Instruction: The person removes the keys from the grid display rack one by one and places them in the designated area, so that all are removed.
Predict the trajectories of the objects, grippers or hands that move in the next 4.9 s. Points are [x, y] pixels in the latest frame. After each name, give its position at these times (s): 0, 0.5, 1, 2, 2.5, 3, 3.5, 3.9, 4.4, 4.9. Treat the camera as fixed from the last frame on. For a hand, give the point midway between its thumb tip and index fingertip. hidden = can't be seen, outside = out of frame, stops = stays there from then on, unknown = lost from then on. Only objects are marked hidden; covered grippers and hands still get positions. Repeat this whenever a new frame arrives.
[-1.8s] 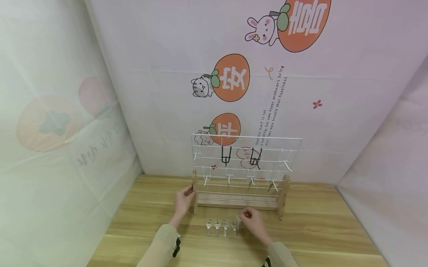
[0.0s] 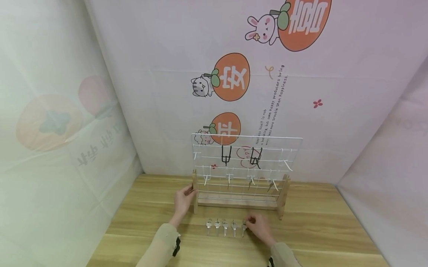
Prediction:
right hand: [251, 224] [249, 224] [248, 224] [246, 212] [240, 202] [236, 189] [235, 182] stops

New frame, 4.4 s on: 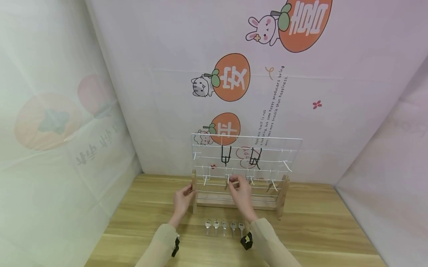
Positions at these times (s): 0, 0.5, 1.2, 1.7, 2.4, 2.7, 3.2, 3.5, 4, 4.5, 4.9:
silver key: [227, 185] [227, 186] [227, 187] [225, 192] [233, 204] [239, 212] [248, 221] [249, 226] stops
right hand: [233, 181] [233, 184] [233, 185] [233, 187] [241, 199] [246, 206] [253, 214] [256, 218] [256, 221] stops

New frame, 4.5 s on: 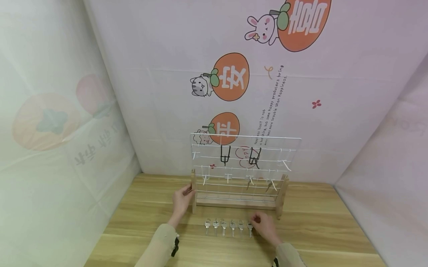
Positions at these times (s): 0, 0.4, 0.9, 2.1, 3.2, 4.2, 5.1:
right hand: [255, 222] [255, 222] [255, 222] [256, 214] [256, 185] stops

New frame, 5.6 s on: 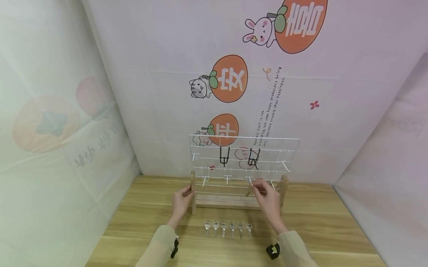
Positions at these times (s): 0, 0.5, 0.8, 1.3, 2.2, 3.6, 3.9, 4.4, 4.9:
silver key: [249, 191] [250, 193] [252, 196] [255, 205] [260, 222] [259, 230] stops
right hand: [257, 186] [258, 188] [259, 190] [261, 201] [266, 215] [263, 221] stops

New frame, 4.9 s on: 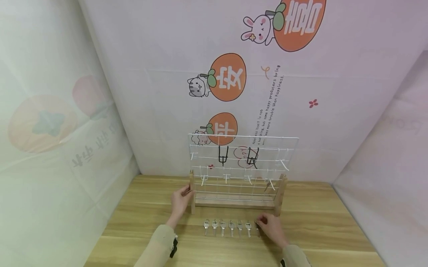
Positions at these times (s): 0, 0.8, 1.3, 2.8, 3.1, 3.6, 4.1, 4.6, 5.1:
silver key: [267, 186] [267, 186] [267, 186] [268, 187] [268, 187] [269, 189] [269, 191] [270, 191] [270, 194]
right hand: [261, 222] [268, 212] [273, 200] [276, 183] [276, 183] [277, 184] [278, 186] [278, 188] [279, 191]

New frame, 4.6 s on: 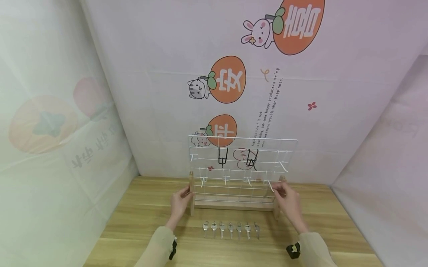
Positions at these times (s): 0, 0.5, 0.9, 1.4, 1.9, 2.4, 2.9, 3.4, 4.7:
silver key: [269, 193] [270, 196] [271, 198] [271, 203] [271, 214] [270, 221] [270, 228] [267, 230] [266, 230]
right hand: [277, 189] [279, 193] [279, 195] [280, 200] [279, 209] [276, 217] [275, 221] [272, 222] [269, 224]

